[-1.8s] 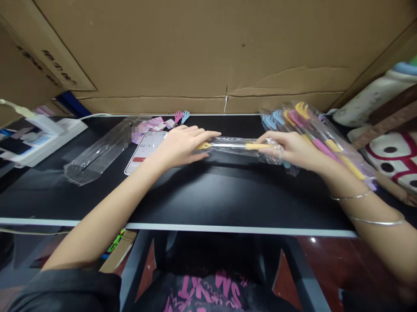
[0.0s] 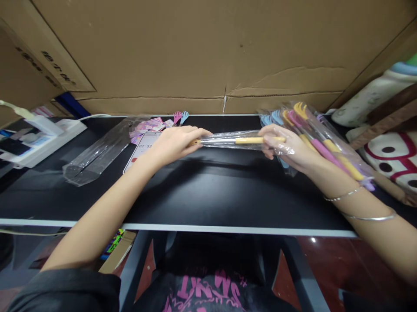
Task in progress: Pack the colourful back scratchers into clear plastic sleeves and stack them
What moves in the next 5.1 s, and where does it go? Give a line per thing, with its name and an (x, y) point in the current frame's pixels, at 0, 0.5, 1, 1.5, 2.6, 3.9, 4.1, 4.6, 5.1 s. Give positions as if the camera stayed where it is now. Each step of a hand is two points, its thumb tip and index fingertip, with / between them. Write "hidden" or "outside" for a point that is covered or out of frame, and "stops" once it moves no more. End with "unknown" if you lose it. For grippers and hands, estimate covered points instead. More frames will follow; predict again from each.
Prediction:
yellow back scratcher: (233, 140) (232, 144) (233, 141) (233, 142) (235, 137) (230, 146) (227, 149) stops
clear plastic sleeve: (238, 140) (237, 142) (236, 139) (237, 140) (238, 135) (225, 147) stops
left hand: (198, 142)/(208, 135) (200, 144)/(209, 134) (209, 147)/(210, 130) (207, 144)/(209, 132) (204, 147)/(206, 130) (218, 166)/(229, 158) (219, 167)/(227, 161) (226, 176)/(229, 174) (226, 175)/(225, 173)
right hand: (263, 137)/(262, 137) (259, 141)/(252, 141) (261, 135)/(260, 136) (261, 136)/(261, 136) (271, 128)/(272, 130) (237, 178)/(236, 164) (236, 182)/(233, 168) (235, 178)/(235, 171) (241, 171)/(237, 166)

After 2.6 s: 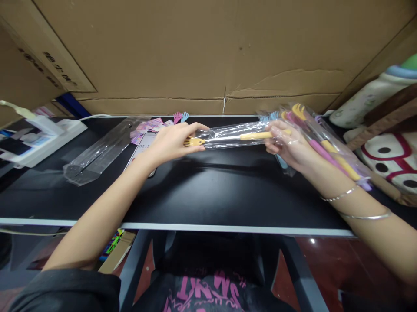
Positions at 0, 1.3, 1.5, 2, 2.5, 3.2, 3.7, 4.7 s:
yellow back scratcher: (235, 138) (229, 147) (227, 150) (226, 148) (225, 148) (227, 147) (227, 147) (225, 144)
clear plastic sleeve: (237, 136) (225, 148) (224, 149) (223, 148) (223, 147) (222, 144) (222, 142) (221, 141)
left hand: (203, 147)/(206, 130) (218, 166)/(228, 159) (219, 167)/(226, 161) (226, 176)/(228, 174) (226, 175)/(224, 174) (220, 172)/(222, 172) (225, 172)/(224, 173) (228, 173)/(227, 172)
right hand: (269, 129)/(270, 131) (237, 178)/(236, 165) (236, 182)/(232, 168) (234, 178)/(234, 171) (240, 171)/(236, 166) (246, 169)/(236, 174) (244, 178)/(235, 173) (235, 175)/(236, 175)

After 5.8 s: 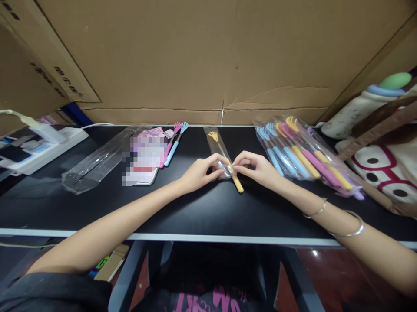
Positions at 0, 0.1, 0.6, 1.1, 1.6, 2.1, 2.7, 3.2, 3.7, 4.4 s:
left hand: (226, 172)/(227, 167) (225, 171)/(227, 164) (222, 173)/(226, 165) (223, 174)/(225, 168) (224, 176)/(225, 167) (223, 178)/(227, 168) (218, 170)/(223, 166) (217, 168)/(223, 164) (218, 171)/(222, 168) (223, 175)/(236, 162)
right hand: (232, 168)/(234, 167) (232, 167)/(234, 164) (232, 168)/(231, 167) (232, 169)/(230, 170) (234, 169)/(230, 166) (235, 168)/(230, 166) (237, 168)/(231, 166) (238, 168)/(234, 167) (239, 166)/(239, 162) (235, 162)/(237, 157)

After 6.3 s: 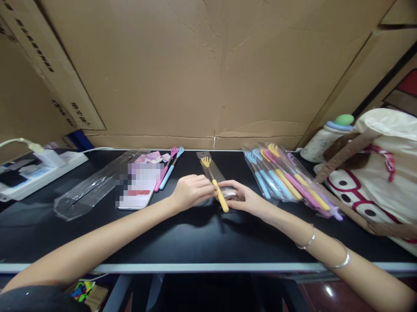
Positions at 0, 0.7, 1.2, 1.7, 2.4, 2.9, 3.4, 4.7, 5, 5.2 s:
yellow back scratcher: (214, 182) (222, 189) (273, 146) (320, 164) (312, 178) (307, 178) stops
clear plastic sleeve: (213, 173) (222, 178) (269, 128) (306, 146) (300, 168) stops
clear plastic sleeve: (93, 189) (93, 189) (93, 189) (93, 189) (93, 189) (93, 189) (93, 189) hidden (106, 146) (183, 156)
left hand: (218, 193)/(213, 193) (220, 203)/(220, 204) (211, 197)/(214, 202) (208, 194)/(207, 203) (209, 194)/(210, 203) (211, 194)/(212, 201) (209, 202)/(213, 200) unknown
right hand: (223, 203)/(217, 186) (222, 197)/(220, 186) (275, 160)/(272, 146) (324, 166)/(318, 163) (316, 174)/(306, 169) (232, 190)/(223, 189) (224, 196)/(215, 194) (224, 197)/(214, 195) (223, 198)/(214, 196) (229, 188)/(220, 190)

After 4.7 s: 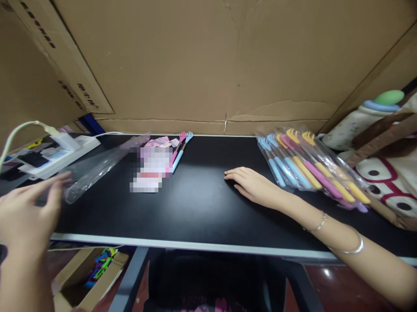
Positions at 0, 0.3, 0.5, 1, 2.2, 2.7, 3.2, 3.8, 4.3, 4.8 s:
clear plastic sleeve: hidden (118, 128) (198, 139) (222, 168) (238, 170) (237, 171) (248, 173) (237, 185) (241, 170) (251, 164)
right hand: (235, 184)/(225, 182) (235, 185)/(225, 183) (241, 175)/(232, 177) (240, 175)/(230, 175) (235, 182)/(220, 171) (229, 188)/(231, 181) (246, 168)/(251, 164) (230, 189)/(230, 171) (248, 166)/(255, 157) (255, 158)/(261, 151)

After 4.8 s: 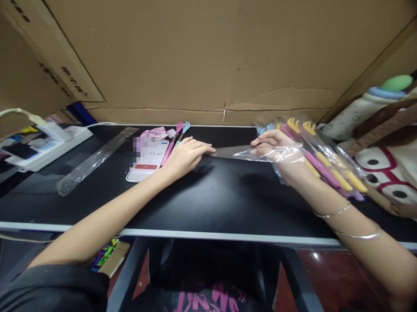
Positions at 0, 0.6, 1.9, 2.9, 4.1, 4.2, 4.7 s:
clear plastic sleeve: (251, 153) (228, 161) (218, 159) (218, 156) (219, 141) stops
left hand: (203, 151)/(213, 151) (203, 159)/(211, 154) (219, 184)/(227, 164) (225, 179)/(221, 176) (206, 151)/(203, 149) (203, 148)/(199, 146) (195, 143)/(192, 139)
right hand: (255, 147)/(262, 140) (248, 162)/(249, 158) (240, 175)/(238, 177) (229, 179)/(231, 179) (241, 156)/(240, 138) (248, 147)/(248, 134) (255, 144)/(254, 133)

